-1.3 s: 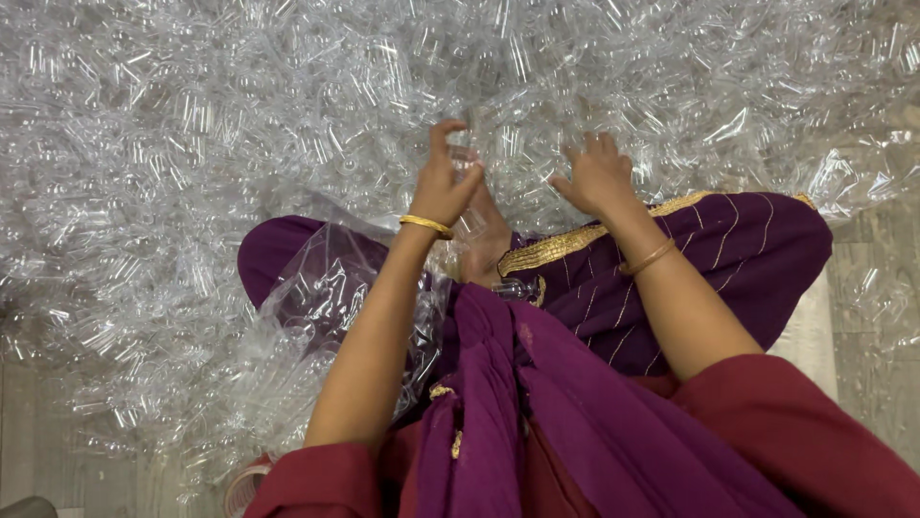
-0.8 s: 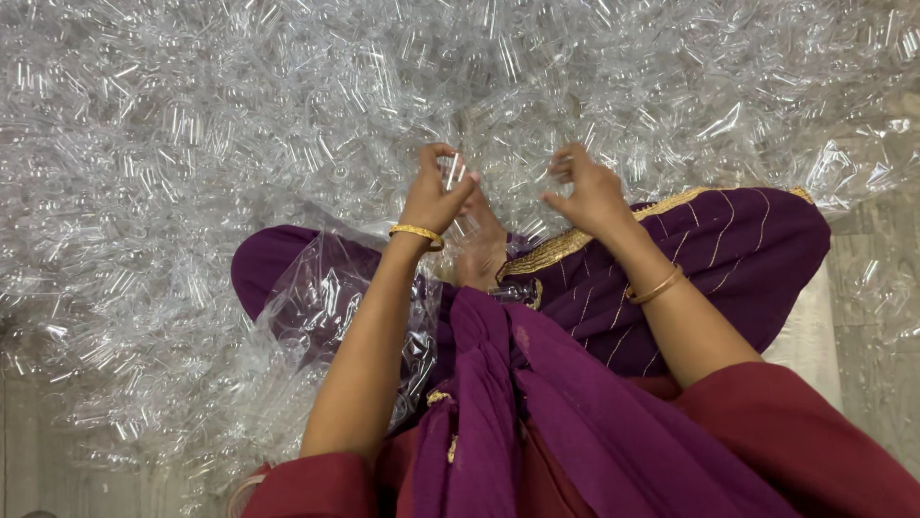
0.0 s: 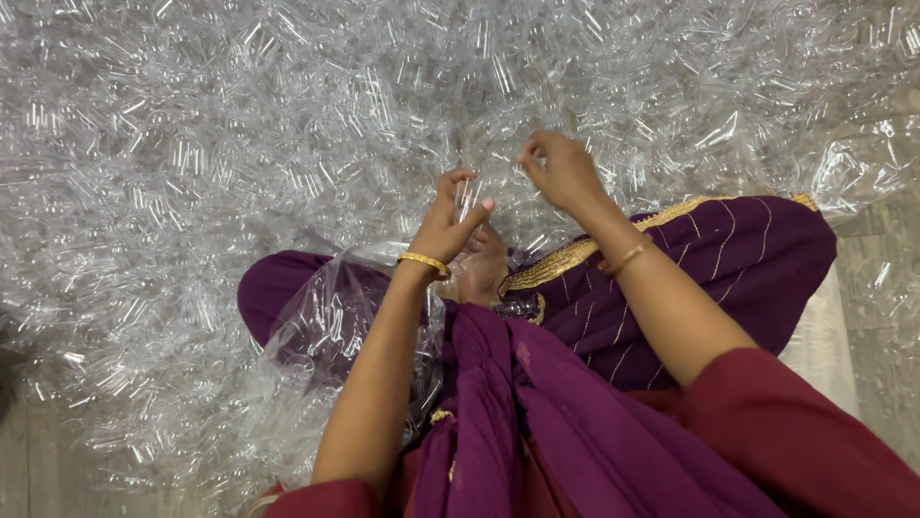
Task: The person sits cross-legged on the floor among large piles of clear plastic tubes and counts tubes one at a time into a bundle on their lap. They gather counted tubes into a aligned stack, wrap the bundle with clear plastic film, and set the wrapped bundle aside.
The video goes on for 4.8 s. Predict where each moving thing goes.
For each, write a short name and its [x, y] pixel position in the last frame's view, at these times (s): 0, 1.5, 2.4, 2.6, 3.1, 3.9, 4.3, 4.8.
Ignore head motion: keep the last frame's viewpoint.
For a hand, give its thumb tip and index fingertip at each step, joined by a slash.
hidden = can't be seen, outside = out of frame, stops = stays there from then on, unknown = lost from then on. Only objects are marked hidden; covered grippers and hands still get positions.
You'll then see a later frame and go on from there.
stack of clear plastic tubes: [470, 206] [448, 190] [456, 182] [449, 192] [495, 195] [498, 193] [463, 151] [497, 146]
left hand: [488, 206]/[468, 178] [457, 187]/[427, 158] [465, 214]/[433, 143] [458, 225]/[436, 174] [469, 242]/[471, 187] [431, 239]/[453, 196] [423, 217]/[421, 168] [423, 222]/[426, 176]
right hand: [515, 157]/[525, 153] [532, 228]/[538, 195] [532, 213]/[528, 196] [539, 254]/[539, 226] [539, 182]/[521, 150] [538, 163]/[523, 155] [541, 215]/[535, 177] [583, 104]/[577, 101]

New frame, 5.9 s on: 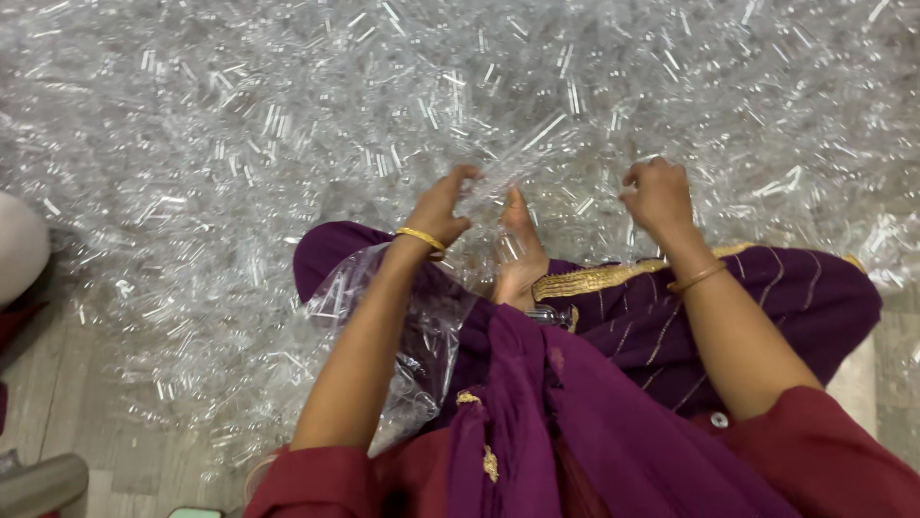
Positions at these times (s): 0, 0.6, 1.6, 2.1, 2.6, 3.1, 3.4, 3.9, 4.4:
stack of clear plastic tubes: [532, 148] [529, 104] [509, 94] [521, 94] [550, 105] [566, 123] [549, 100] [549, 117] [500, 246]
clear plastic bag filled with tubes: [381, 341] [381, 341] [381, 341] [381, 341] [381, 341] [381, 341] [381, 341] [392, 349] [372, 365]
left hand: [467, 220]/[475, 171] [499, 217]/[494, 160] [539, 192]/[502, 139] [529, 202]/[495, 151] [530, 223]/[504, 170] [524, 240]/[505, 188] [521, 219]/[497, 166] [421, 252]/[401, 256] [354, 268]/[365, 252]
right hand: [625, 188]/[627, 178] [585, 222]/[572, 199] [524, 220]/[544, 163] [530, 222]/[527, 178] [547, 193]/[575, 121] [604, 146]/[646, 80] [567, 170]/[577, 112] [559, 216]/[571, 170] [580, 255]/[569, 214]

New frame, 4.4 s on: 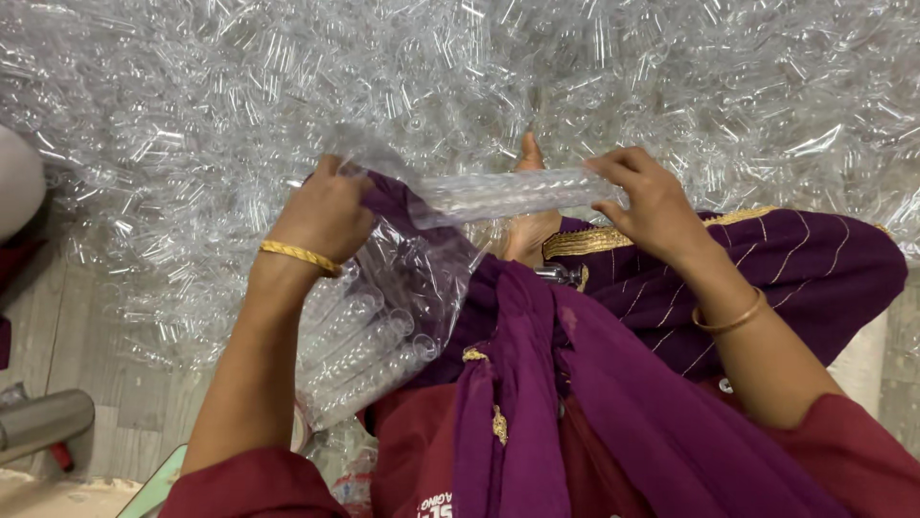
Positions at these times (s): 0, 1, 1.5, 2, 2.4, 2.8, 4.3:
clear plastic bag filled with tubes: [377, 302] [355, 294] [629, 206] [708, 484] [669, 268] [797, 342] outside
left hand: [359, 209]/[371, 194] [357, 124]/[383, 88] [345, 166]/[390, 109] [566, 261]/[600, 276] [540, 256]/[551, 239] [800, 275]/[761, 269] [753, 323]/[778, 324]
right hand: [593, 207]/[586, 162] [478, 251]/[482, 257] [894, 193]/[889, 155] outside [786, 295]/[748, 291] [836, 361]/[824, 379] [779, 456]/[777, 462]

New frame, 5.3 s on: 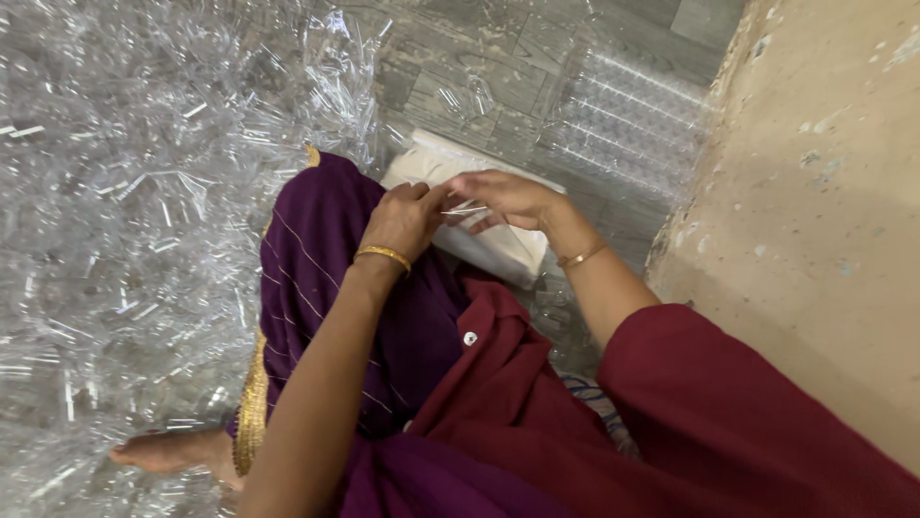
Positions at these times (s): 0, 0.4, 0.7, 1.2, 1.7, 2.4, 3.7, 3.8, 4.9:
empty clear plastic bag: [474, 209] [481, 201] [473, 193] [367, 225] [355, 244] [217, 308] [76, 463] [88, 510] outside
left hand: [441, 215]/[438, 207] [424, 196]/[422, 194] [421, 201]/[415, 187] [291, 224]/[292, 220] [254, 219]/[249, 198] outside outside outside [115, 503]/[105, 482]
right hand: [458, 197]/[445, 202] [448, 195]/[448, 196] [432, 189]/[431, 191] [422, 203]/[416, 172] [434, 210]/[433, 174] [380, 226]/[358, 172] [81, 202]/[124, 200] [53, 269]/[84, 270] [147, 453]/[185, 420]

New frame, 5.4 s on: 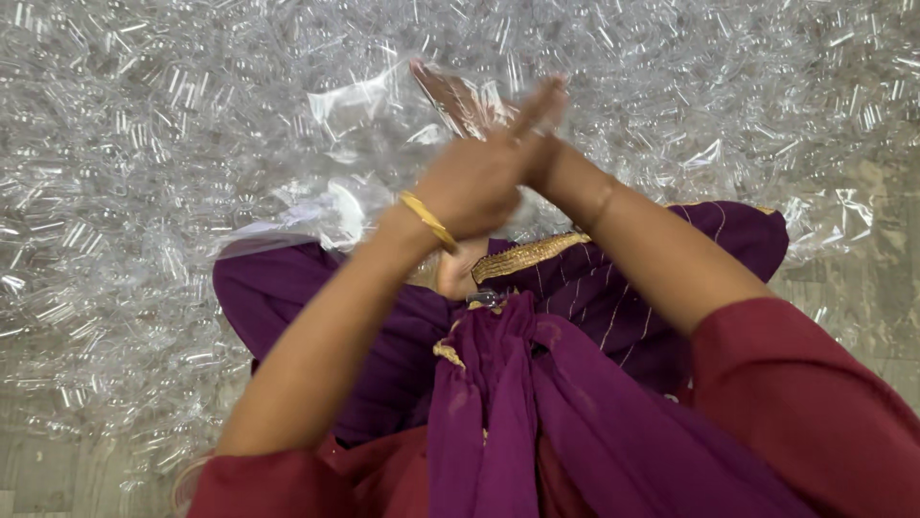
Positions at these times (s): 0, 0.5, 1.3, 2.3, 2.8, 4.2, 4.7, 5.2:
empty clear plastic bag: [395, 144] [595, 265] [376, 329] [383, 338] stops
stack of clear plastic tubes: hidden hidden hidden [419, 159] [449, 164] [332, 158] [382, 174] [451, 182]
left hand: [506, 179]/[564, 81] [434, 60]/[413, 26] [415, 143]/[416, 109] [445, 166]/[413, 122] [467, 173]/[448, 128] [348, 144]/[319, 121] [406, 167]/[385, 142] [470, 207]/[450, 140]
right hand: [444, 137]/[415, 79] [413, 99]/[408, 86] [473, 385]/[453, 373] [560, 130]/[554, 125] [472, 143]/[470, 147] [465, 277]/[465, 274] [553, 157]/[553, 148] [479, 157]/[474, 176]

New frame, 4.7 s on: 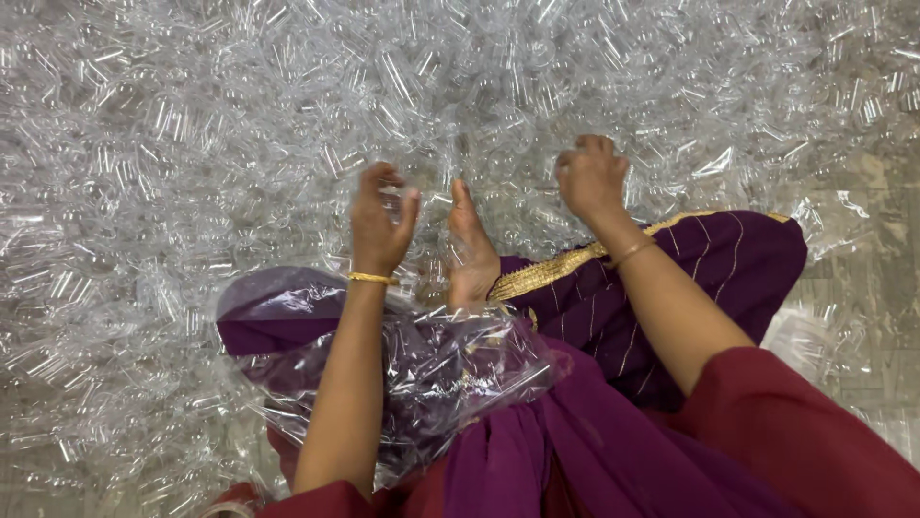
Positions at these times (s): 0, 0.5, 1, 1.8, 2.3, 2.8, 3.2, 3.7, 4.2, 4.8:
stack of clear plastic tubes: [392, 199] [463, 202] [433, 205] [436, 193] [471, 186] [477, 156] [449, 157] [464, 161] [465, 149] [415, 91]
left hand: [417, 190]/[393, 166] [486, 229]/[462, 161] [417, 186]/[420, 166] [438, 216]/[413, 150] [433, 227]/[436, 177] [416, 222]/[414, 168] [410, 218]/[397, 166] [413, 220]/[412, 169] [397, 223]/[393, 172] [449, 187]/[421, 135]
right hand: [563, 168]/[563, 158] [490, 175]/[484, 193] [457, 141]/[453, 116] [497, 155]/[487, 129] [518, 156]/[504, 154] [538, 142]/[551, 102] [503, 153]/[507, 133] [520, 122]/[504, 119] [530, 132]/[533, 89] [498, 240]/[493, 198]

